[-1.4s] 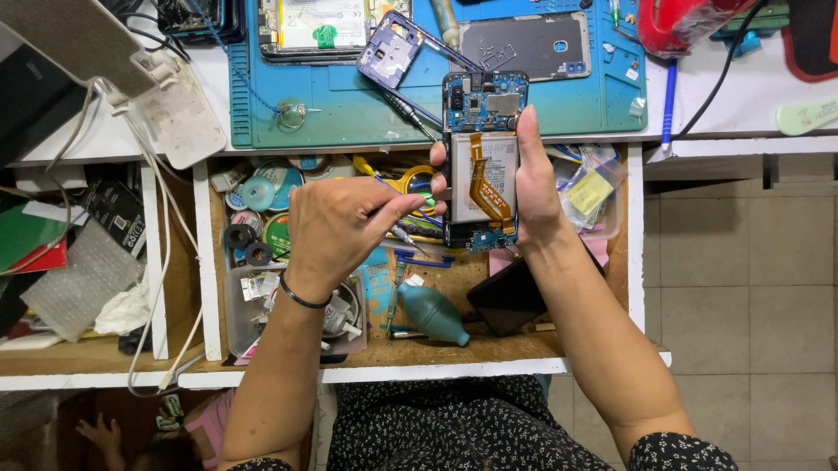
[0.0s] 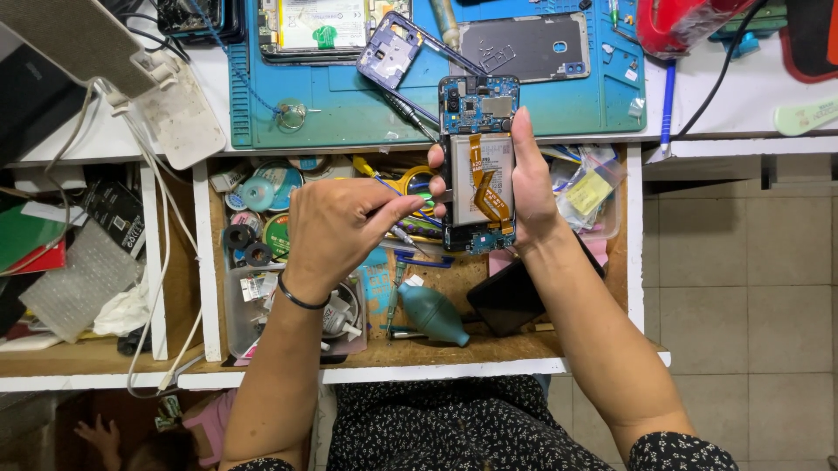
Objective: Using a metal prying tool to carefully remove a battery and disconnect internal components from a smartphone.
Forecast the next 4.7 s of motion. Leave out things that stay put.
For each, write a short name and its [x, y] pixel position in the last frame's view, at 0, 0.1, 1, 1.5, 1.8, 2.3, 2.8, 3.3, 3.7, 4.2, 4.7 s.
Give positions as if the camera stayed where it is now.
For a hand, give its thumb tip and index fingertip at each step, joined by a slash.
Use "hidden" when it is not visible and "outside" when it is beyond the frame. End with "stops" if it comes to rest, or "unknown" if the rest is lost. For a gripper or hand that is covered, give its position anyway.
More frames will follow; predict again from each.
opened smartphone with battery and orange flex cables: [478, 164] [478, 163] [504, 149] [531, 147] [487, 140] [380, 260] [393, 230] [424, 179] [429, 180] [430, 171] [432, 173]
metal prying tool: [427, 199] [427, 199] [370, 156] [403, 90] [360, 60] [339, 152] hidden hidden hidden hidden hidden
left hand: [417, 191]/[396, 219] [417, 191]/[396, 219] [412, 195]/[408, 208] [449, 191]/[469, 177] [387, 162]/[414, 157] [339, 171]/[352, 191] [342, 142]/[339, 118] [435, 201]/[396, 121] [428, 216]/[400, 115] [418, 204]/[394, 116] [420, 201]/[396, 148]
right hand: [526, 108]/[435, 153] [528, 109]/[436, 151] [571, 111]/[458, 120] [618, 140]/[513, 101] [622, 130]/[478, 82] [429, 175]/[364, 216] [407, 195]/[347, 227] [440, 175]/[417, 151] [419, 184]/[419, 134] [418, 198]/[429, 126] [430, 215]/[441, 127]

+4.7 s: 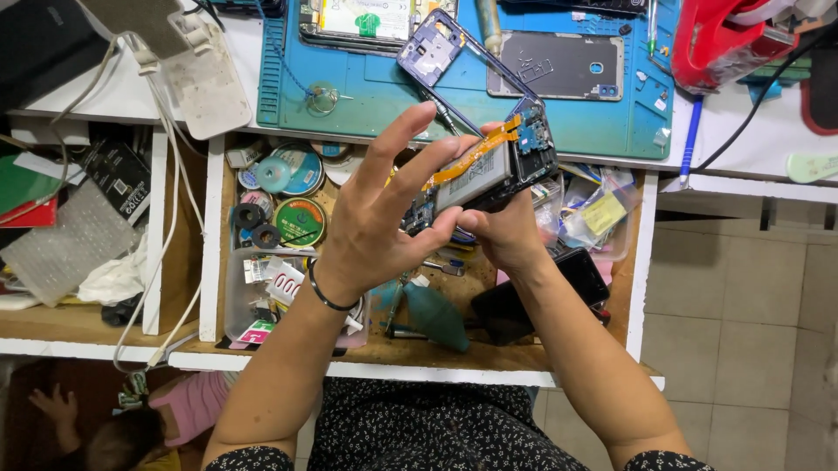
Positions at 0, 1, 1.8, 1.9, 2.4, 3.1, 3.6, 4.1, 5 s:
opened smartphone with battery and orange flex cables: [474, 175] [459, 186] [469, 173] [470, 173] [464, 179] [468, 181] [466, 181] [466, 188] [477, 188]
left hand: [455, 202]/[450, 147] [458, 201]/[446, 167] [435, 221]/[479, 113] [432, 216]/[483, 109] [433, 222]/[483, 114] [434, 220]/[486, 119] [436, 217]/[486, 121] [436, 217]/[490, 123] [451, 214]/[513, 129]
right hand: [468, 218]/[483, 131] [430, 219]/[470, 143] [424, 216]/[448, 138] [422, 216]/[440, 148] [424, 219]/[438, 157] [425, 217]/[435, 171] [424, 217]/[433, 172] [424, 218]/[433, 159] [435, 214]/[434, 165]

